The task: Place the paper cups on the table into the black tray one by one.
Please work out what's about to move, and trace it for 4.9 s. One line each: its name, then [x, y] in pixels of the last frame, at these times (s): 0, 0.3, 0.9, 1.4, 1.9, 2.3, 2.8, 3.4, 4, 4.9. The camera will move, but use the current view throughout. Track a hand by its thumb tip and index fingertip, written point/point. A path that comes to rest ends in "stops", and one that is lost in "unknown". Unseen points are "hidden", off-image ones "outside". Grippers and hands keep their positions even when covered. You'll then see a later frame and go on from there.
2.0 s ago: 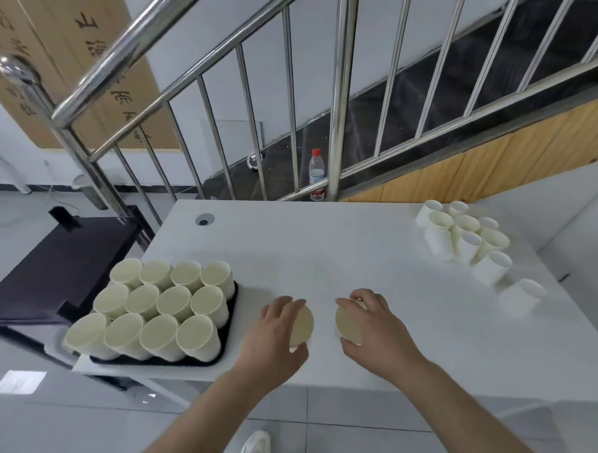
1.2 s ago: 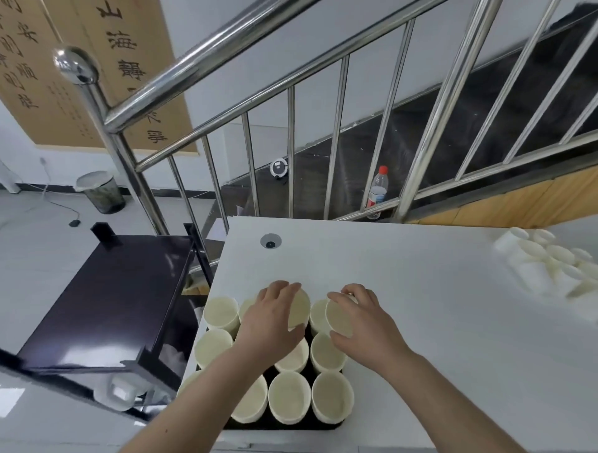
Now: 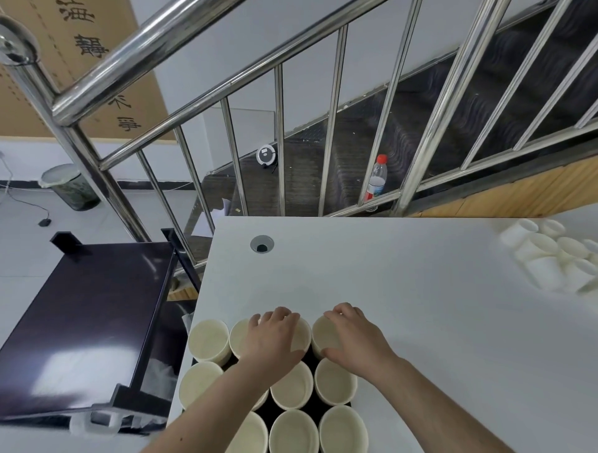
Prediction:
white paper cup: outside outside outside outside outside outside outside outside [560, 319] hidden
white paper cup: outside outside outside outside outside outside outside outside outside [585, 300]
left hand: [303, 344]/[299, 309] [304, 345]/[299, 309] [401, 366]/[392, 322] [584, 429]/[568, 379] outside outside outside outside [572, 327]/[565, 295] outside/[590, 271]
right hand: [323, 344]/[323, 308] [323, 345]/[323, 308] [427, 374]/[420, 325] outside outside outside outside outside outside outside

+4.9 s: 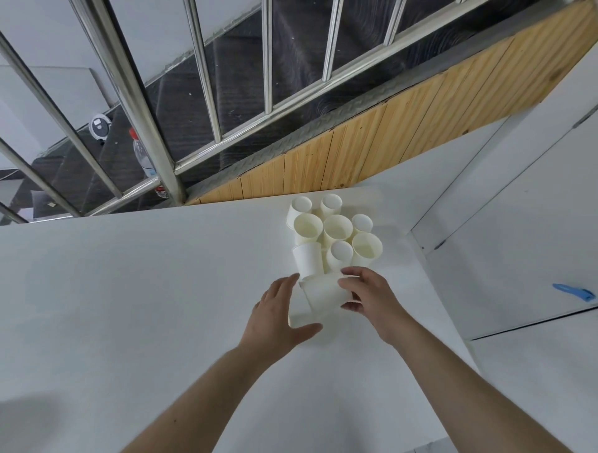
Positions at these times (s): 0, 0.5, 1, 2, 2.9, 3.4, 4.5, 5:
white paper cup: hidden hidden [282, 325] [282, 321] [147, 430] outside outside outside
white paper cup: [322, 293] [313, 313] [329, 321] [323, 325] [233, 400] [87, 426] outside outside
left hand: [321, 322]/[297, 269] [320, 335]/[313, 285] [298, 342]/[286, 291] [273, 337]/[281, 294] outside outside outside outside
right hand: [339, 280]/[339, 273] [327, 295]/[329, 288] [349, 321]/[337, 311] [315, 343]/[310, 299] outside outside outside outside

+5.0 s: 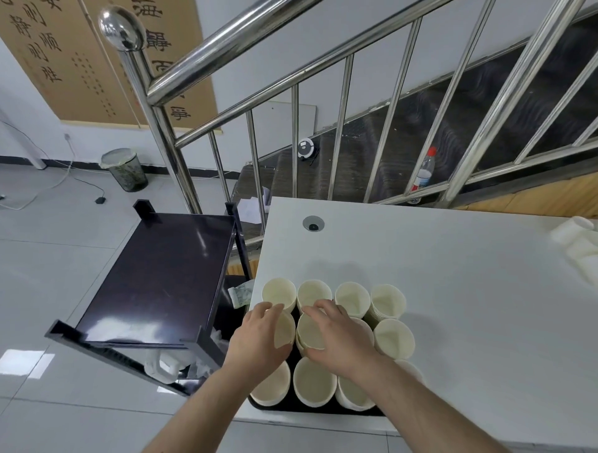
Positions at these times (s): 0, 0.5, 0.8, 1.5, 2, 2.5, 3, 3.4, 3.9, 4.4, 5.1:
white paper cup: [283, 330] [283, 334] [280, 332] [242, 313] [242, 313] hidden hidden hidden hidden hidden hidden
white paper cup: [312, 332] [310, 337] [307, 334] [274, 315] [274, 315] hidden hidden hidden hidden hidden hidden
white paper cup: [587, 259] [587, 259] [587, 259] [587, 259] [587, 259] [587, 259] [587, 259] [587, 259] outside outside outside
left hand: [294, 338]/[283, 297] [293, 337]/[284, 304] [296, 338]/[287, 304] [485, 379]/[474, 334] outside outside outside outside outside/[597, 260] outside/[593, 257] [573, 294]/[573, 270]
right hand: [302, 343]/[300, 302] [302, 343]/[303, 311] [304, 340]/[308, 310] [522, 382]/[517, 339] outside outside outside outside outside outside outside

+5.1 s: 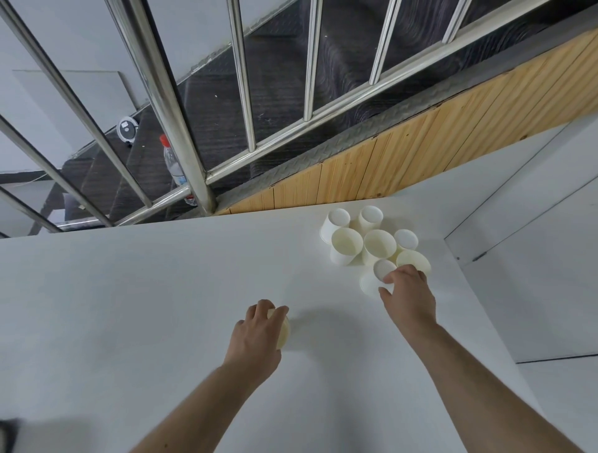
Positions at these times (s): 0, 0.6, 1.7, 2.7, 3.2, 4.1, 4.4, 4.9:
white paper cup: [278, 330] [274, 338] [274, 338] [283, 336] [278, 337] outside outside hidden
white paper cup: [378, 277] [326, 298] [318, 315] [335, 323] [330, 329] [289, 422] outside outside
left hand: [274, 341]/[287, 302] [314, 333]/[294, 280] [322, 333]/[321, 277] [279, 340]/[289, 301] [280, 341]/[291, 299] outside/[200, 407] outside outside
right hand: [384, 285]/[388, 277] [338, 303]/[341, 303] [330, 301]/[336, 292] [354, 318]/[347, 310] [329, 344]/[321, 303] outside/[260, 399] outside outside

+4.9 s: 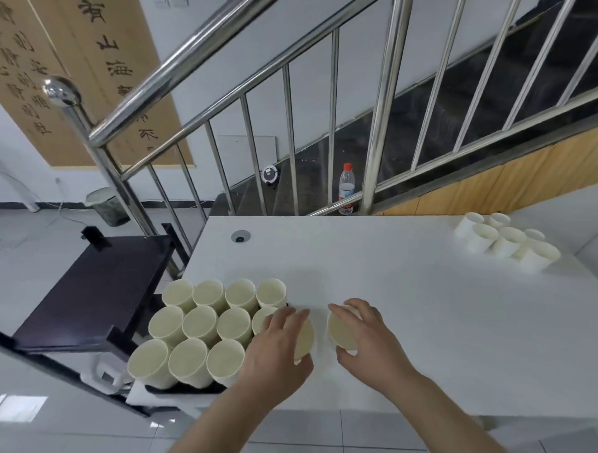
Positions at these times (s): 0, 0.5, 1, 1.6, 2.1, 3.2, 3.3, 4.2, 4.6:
white paper cup: [301, 338] [215, 310] [223, 315] [232, 319] [233, 321] hidden hidden hidden hidden
white paper cup: [343, 329] [272, 314] [269, 315] [269, 324] stops
left hand: [310, 347]/[309, 301] [228, 317]/[231, 277] [233, 322]/[238, 288] [239, 327]/[241, 299] [248, 321]/[248, 296] [482, 312]/[475, 289] [486, 295]/[478, 274] [476, 256]/[468, 238] [477, 254]/[467, 235]
right hand: [338, 341]/[328, 298] [259, 322]/[256, 284] [252, 319]/[256, 285] [254, 326]/[264, 293] [266, 323]/[276, 291] [525, 321]/[525, 298] [528, 306]/[528, 287] [487, 253]/[488, 232] [493, 249]/[488, 238]

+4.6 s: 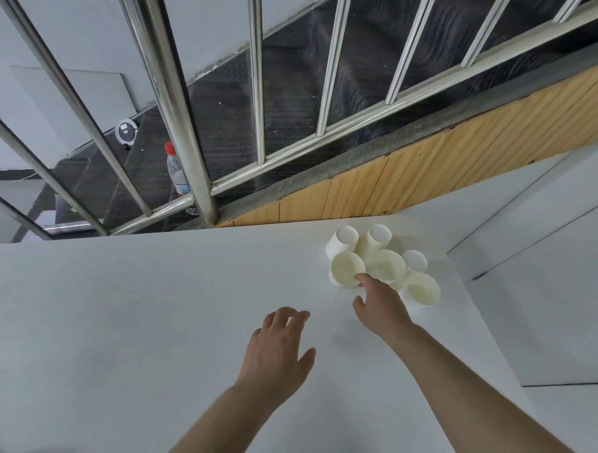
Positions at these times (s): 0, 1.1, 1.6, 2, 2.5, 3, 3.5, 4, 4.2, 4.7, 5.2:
white paper cup: [347, 270] [283, 337] [282, 335] [278, 343] [277, 344] [294, 366] outside outside outside outside outside
white paper cup: [386, 268] [385, 266] [329, 305] [319, 334] [316, 336] [338, 368] outside outside outside outside outside
left hand: [317, 337]/[310, 297] [287, 351]/[286, 306] [285, 348]/[286, 302] [281, 357]/[281, 313] [279, 359]/[282, 313] [294, 385]/[298, 331] outside outside outside outside outside
right hand: [358, 295]/[357, 272] [372, 297]/[386, 274] [345, 325]/[337, 308] [330, 359]/[329, 327] [313, 354]/[311, 307] [337, 389]/[331, 332] outside outside outside outside outside

